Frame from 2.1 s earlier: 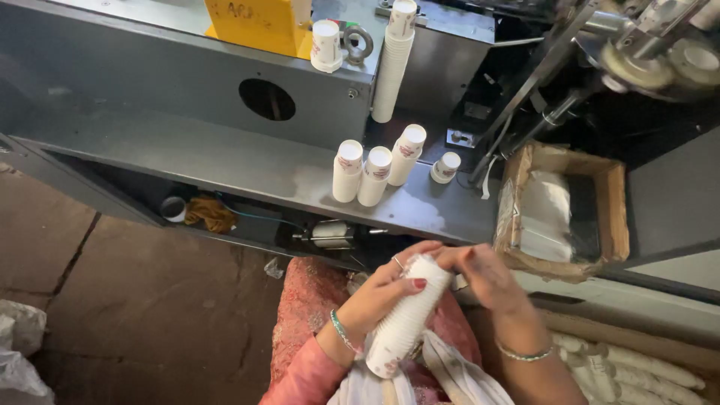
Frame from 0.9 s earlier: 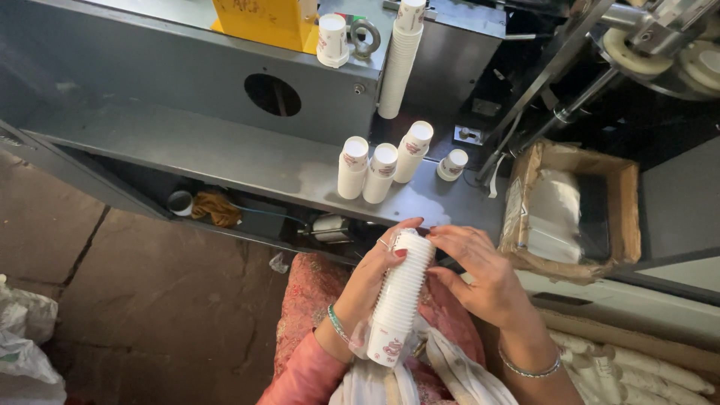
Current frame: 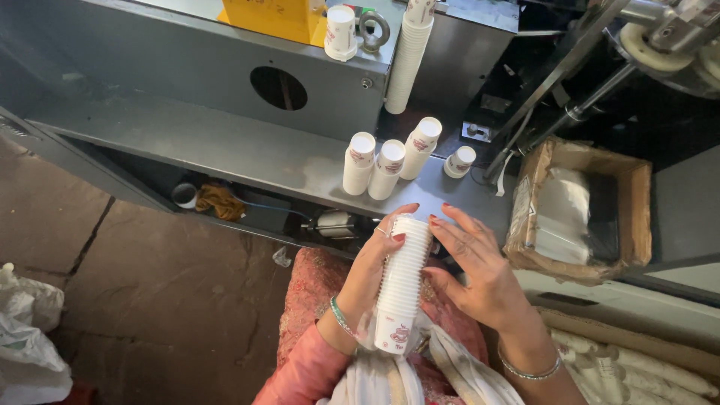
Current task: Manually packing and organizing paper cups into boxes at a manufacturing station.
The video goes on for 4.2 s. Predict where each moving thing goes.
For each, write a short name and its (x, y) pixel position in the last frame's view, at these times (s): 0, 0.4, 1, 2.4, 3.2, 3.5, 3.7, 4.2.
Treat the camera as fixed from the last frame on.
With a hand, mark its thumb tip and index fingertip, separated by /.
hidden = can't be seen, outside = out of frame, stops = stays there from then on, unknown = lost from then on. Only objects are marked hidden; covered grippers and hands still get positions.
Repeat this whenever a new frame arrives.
short stack of white paper cups: (420, 149) (420, 149) (420, 149) (420, 149) (420, 149) (408, 146) (405, 161) (406, 185)
clear plastic bag: hidden hidden hidden (529, 186) (426, 282) (412, 301) (403, 305) (442, 277)
left hand: (401, 241)/(417, 206) (397, 238)/(413, 204) (394, 232)/(408, 199) (411, 252)/(418, 252) (418, 246)/(419, 246) (407, 255)/(399, 265) (402, 262)/(398, 265) (413, 253)/(429, 232)
right hand: (426, 274)/(434, 226) (423, 281)/(429, 233) (420, 287)/(420, 248) (513, 202)/(511, 192) (448, 283)/(444, 278) (422, 149)/(429, 143) (413, 164)/(426, 146) (429, 251)/(430, 217)

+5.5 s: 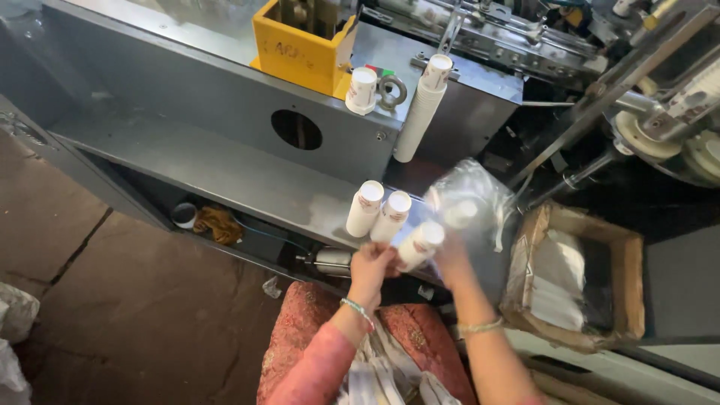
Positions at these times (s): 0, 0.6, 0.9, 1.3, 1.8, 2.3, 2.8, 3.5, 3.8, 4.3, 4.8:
short stack of white paper cups: (420, 245) (429, 346) (415, 387) hidden hidden hidden hidden hidden hidden hidden hidden
tall stack of white paper cups: (422, 109) (422, 109) (422, 109) (422, 109) (422, 109) (395, 155) (375, 243) (308, 238) (302, 240) (242, 235) (391, 228)
clear plastic bag: (467, 202) (431, 337) (417, 379) hidden hidden hidden hidden hidden hidden hidden hidden
left hand: (393, 246)/(394, 244) (428, 280)/(436, 286) (455, 355)/(450, 330) (422, 303)/(422, 304) (380, 295)/(382, 296) (368, 283)/(369, 290) (405, 283)/(395, 262) (375, 266)/(369, 272) (380, 262)/(377, 277) (388, 263)/(381, 282) (378, 280)/(368, 292)
right hand: (432, 234)/(426, 229) (450, 293)/(448, 287) (448, 378)/(450, 354) (579, 360)/(584, 343) (473, 152)/(473, 150) (411, 191)/(430, 161) (418, 287)/(420, 261) (392, 253)/(397, 226) (397, 257)/(402, 230) (404, 250)/(408, 225) (423, 243)/(442, 221)

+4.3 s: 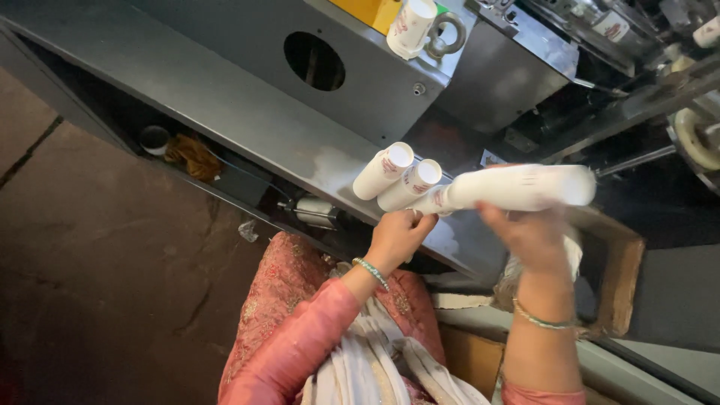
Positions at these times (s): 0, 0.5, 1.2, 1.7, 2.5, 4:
tall stack of white paper cups: (518, 188) (495, 184) (487, 218) (522, 223) (577, 227) (577, 227)
short stack of white paper cups: (431, 204) (519, 189) stops
clear plastic bag: hidden hidden hidden hidden (565, 221) (485, 273)
left hand: (437, 216)/(421, 234) (419, 231)/(402, 241) (441, 231)/(422, 243) (456, 225)/(436, 239) (404, 240)/(393, 254) (474, 239)/(483, 231)
right hand: (472, 207)/(485, 180) (466, 198)/(490, 177) (447, 236)/(458, 216) (469, 219)/(478, 192) (555, 220)/(563, 220) (514, 262)/(503, 253)

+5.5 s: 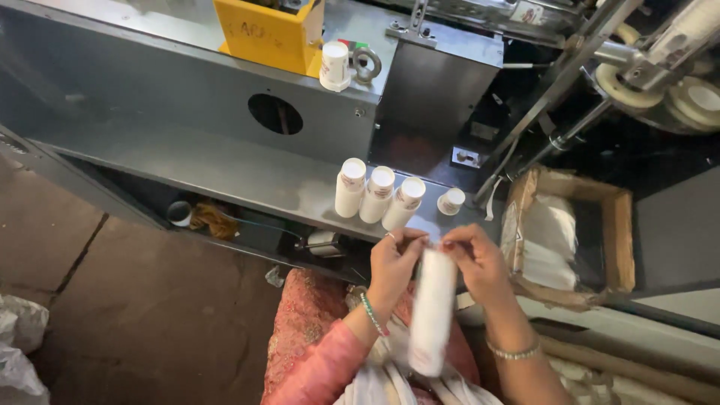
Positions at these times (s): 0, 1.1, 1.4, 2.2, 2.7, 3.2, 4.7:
short stack of white paper cups: (404, 204) (404, 204) (404, 204) (404, 204) (404, 204) (404, 204) (432, 331)
clear plastic bag: hidden hidden (533, 209) (467, 313) (470, 289) (458, 263) (423, 320)
left hand: (421, 242)/(423, 238) (401, 277)/(403, 281) (395, 280)/(397, 284) (431, 263)/(430, 266) (422, 259)/(424, 267) (423, 255)/(421, 254) (453, 291)/(447, 279)
right hand: (447, 249)/(445, 247) (540, 255)/(539, 254) (514, 218)/(511, 211) (505, 278)/(484, 280) (449, 261)/(445, 268) (427, 230)/(427, 232) (441, 316)/(448, 294)

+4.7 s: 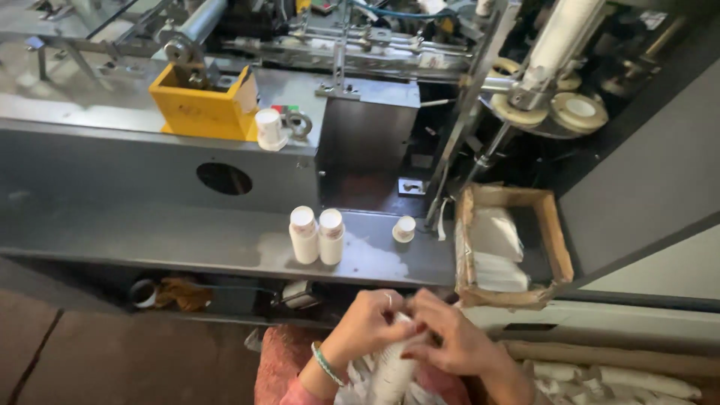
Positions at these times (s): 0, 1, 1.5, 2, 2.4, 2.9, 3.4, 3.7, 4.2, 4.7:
very long stack of white paper cups: (560, 39) outside (673, 9) (697, 88) (395, 295) (390, 253) (373, 251) (356, 232) (352, 225) (351, 223)
left hand: (419, 326)/(414, 315) (406, 248)/(397, 253) (407, 258)/(397, 263) (413, 267)/(406, 269) (317, 234)/(360, 231) (357, 316)/(347, 294) (366, 295)/(350, 272) (334, 281)/(331, 287) (344, 269)/(344, 283) (349, 266)/(352, 285)
right hand: (410, 353)/(414, 329) (559, 45)/(584, 29) unknown

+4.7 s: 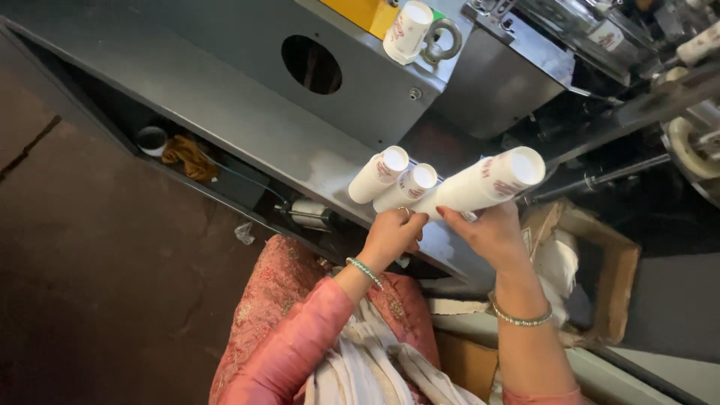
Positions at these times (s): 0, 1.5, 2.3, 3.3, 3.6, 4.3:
very long stack of white paper cups: (481, 186) (476, 226) (476, 228) (556, 221) stops
clear plastic bag: hidden hidden hidden (525, 257) (498, 291) (466, 303)
left hand: (425, 216)/(418, 235) (442, 234)/(426, 248) (433, 248)/(421, 259) (456, 250)/(450, 253) (479, 259)/(476, 256) (475, 257)/(468, 274)
right hand: (442, 211)/(449, 197) (469, 236)/(475, 197) (465, 216)/(481, 200) (550, 252)/(546, 245) (540, 279)/(530, 275) (484, 275)/(485, 274)

